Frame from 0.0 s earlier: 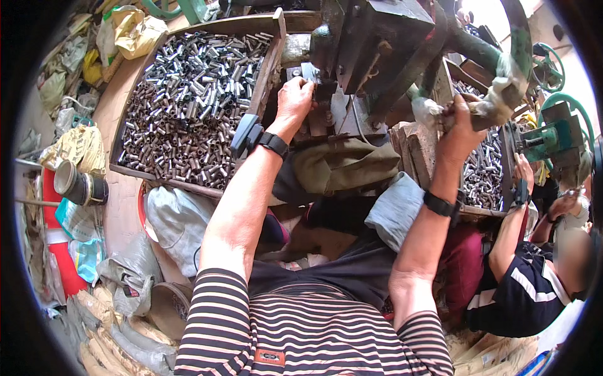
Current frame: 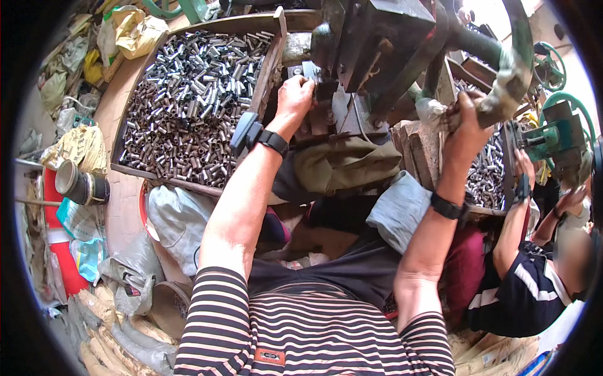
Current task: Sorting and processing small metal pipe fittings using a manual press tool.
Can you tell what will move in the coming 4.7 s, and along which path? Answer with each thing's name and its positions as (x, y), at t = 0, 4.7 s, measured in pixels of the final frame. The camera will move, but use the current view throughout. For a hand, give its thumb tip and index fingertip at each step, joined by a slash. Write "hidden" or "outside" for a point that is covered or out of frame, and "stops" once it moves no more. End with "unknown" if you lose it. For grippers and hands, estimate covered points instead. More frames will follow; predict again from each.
slotted steel tube fitting: (310, 82) (295, 115)
right hand: (463, 93)/(466, 91) (492, 131)/(502, 120)

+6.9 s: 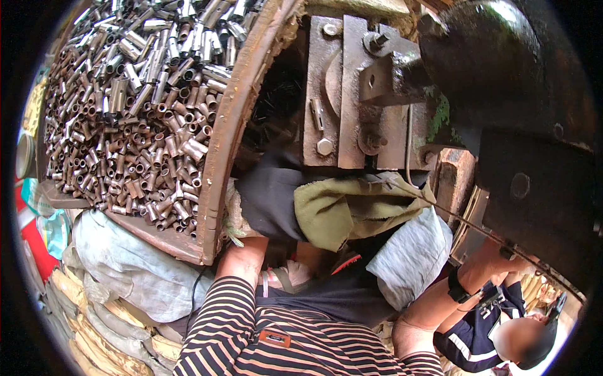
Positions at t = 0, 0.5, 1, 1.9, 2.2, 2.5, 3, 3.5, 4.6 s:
slotted steel tube fitting: (317, 115) (317, 115) (317, 115) (317, 115) (322, 113) (316, 102) hidden hidden hidden
right hand: (514, 208)/(545, 224) (511, 217)/(538, 228) (537, 199)/(534, 187) (368, 209)/(357, 197) (314, 125)/(330, 100) (312, 105)/(321, 88) (240, 135)/(255, 122) (215, 42)/(238, 11) (160, 78)/(169, 56)

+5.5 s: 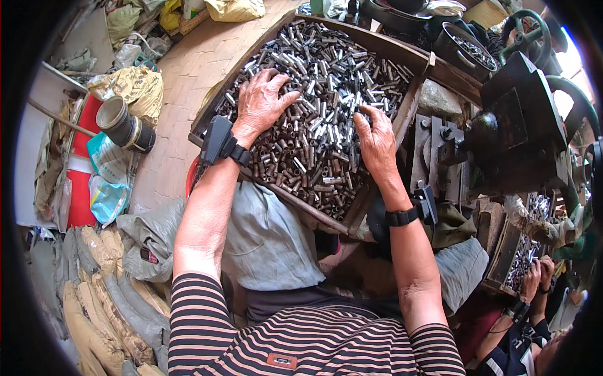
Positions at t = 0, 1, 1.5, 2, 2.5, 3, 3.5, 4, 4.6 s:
shiny steel sleeve: hidden hidden hidden (328, 175) (337, 175) (346, 177) (339, 179) (345, 176) (359, 175)
short steel tube: hidden hidden hidden hidden hidden hidden (303, 150) (335, 170) (338, 175)
left hand: (298, 94)/(286, 77) (342, 149)/(340, 124) (327, 152)/(329, 116) (260, 140)/(258, 131) (298, 136)/(292, 126) (294, 129)/(290, 124) (301, 152)/(305, 147) (330, 171)/(332, 168) (332, 175)/(337, 170)
right hand: (356, 117)/(364, 108) (343, 128)/(356, 112) (351, 134)/(366, 115) (337, 180)/(339, 168) (345, 183)/(350, 176) (350, 184)/(357, 177) (350, 177)/(347, 177) (354, 183)/(352, 175) (369, 178)/(369, 175)

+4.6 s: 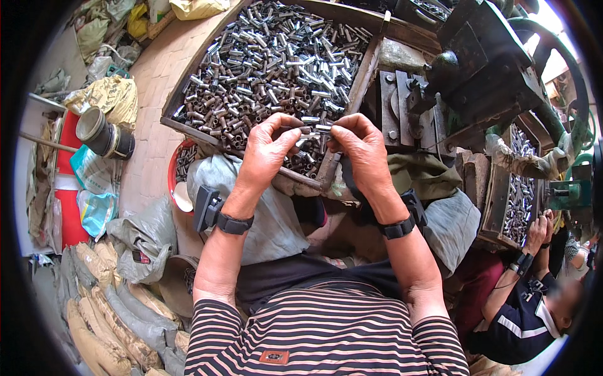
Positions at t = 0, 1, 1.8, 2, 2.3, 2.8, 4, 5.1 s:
shiny steel sleeve: (324, 128) (328, 133) (320, 134) (320, 135) (319, 140) (320, 142) (321, 155) (329, 145)
short steel tube: (303, 130) (307, 133) (310, 132) (309, 133) (310, 137) (312, 137) (314, 143) hidden
left hand: (297, 130)/(302, 126) (300, 133)/(304, 128) (303, 130)/(306, 126) (302, 134)/(306, 130) (304, 136)/(307, 132) (310, 136)/(310, 133) (304, 138)/(311, 132) (295, 134)/(290, 123)
right hand: (335, 129)/(335, 127) (338, 128)/(337, 129) (335, 132)/(332, 136) (334, 133)/(331, 137) (330, 137)/(330, 139) (328, 137)/(328, 141) (328, 135)/(329, 143) (344, 138)/(339, 141)

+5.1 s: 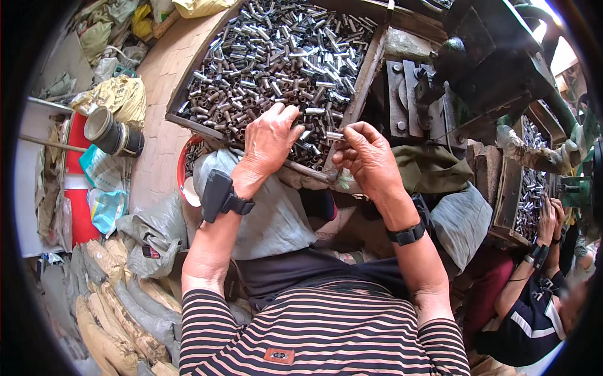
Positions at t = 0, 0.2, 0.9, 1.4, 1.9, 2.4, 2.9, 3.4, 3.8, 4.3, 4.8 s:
shiny steel sleeve: (334, 136) (333, 139) (312, 145) (317, 145) (320, 152) (324, 163) (330, 145) (341, 137) (359, 140) (363, 145) (352, 154)
short brownish metal tube: hidden hidden (303, 127) (306, 140) (309, 146) (316, 160) hidden hidden hidden hidden hidden
short brownish metal tube: hidden hidden hidden hidden hidden hidden hidden (309, 125) (343, 136) (347, 142) (335, 146)
left hand: (300, 126)/(295, 115) (300, 126)/(297, 116) (291, 120)/(295, 116) (301, 130)/(305, 129) (307, 133)/(309, 125) (324, 140)/(327, 131) (294, 98)/(291, 87) (299, 121)/(303, 119) (331, 134)/(334, 130) (337, 142)/(340, 136) (338, 155)/(342, 145)
right hand: (350, 129)/(345, 132) (349, 130)/(345, 134) (324, 138)/(322, 140) (328, 143)/(326, 140) (331, 146)/(326, 142) (332, 154)/(327, 148) (341, 138)/(338, 139) (354, 132)/(351, 131) (375, 139)/(371, 136) (380, 146)/(377, 144) (371, 150)/(367, 151)

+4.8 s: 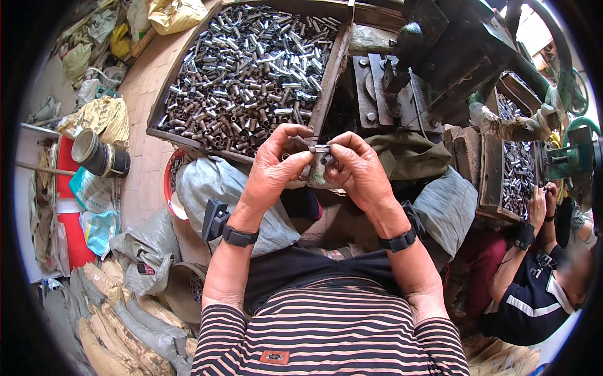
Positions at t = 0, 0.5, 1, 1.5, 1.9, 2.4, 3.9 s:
shiny steel sleeve: (321, 149) (305, 171) (310, 152) (316, 144) (311, 141) (323, 146) (295, 152)
short brownish metal tube: (303, 143) (293, 158) hidden hidden hidden hidden hidden
short dark metal tube: hidden hidden hidden hidden (298, 134) (307, 145) (287, 148)
left hand: (307, 151)/(310, 141) (284, 145)/(291, 140) (262, 108)/(267, 107) (267, 103)/(262, 103) (301, 139)/(302, 130) (300, 140)/(303, 139) (277, 136)/(283, 138)
right hand: (339, 143)/(336, 144) (311, 157)/(308, 159) (321, 147)/(315, 144) (326, 141)/(324, 138) (323, 137)/(321, 135) (335, 142)/(332, 139) (303, 140)/(301, 139)

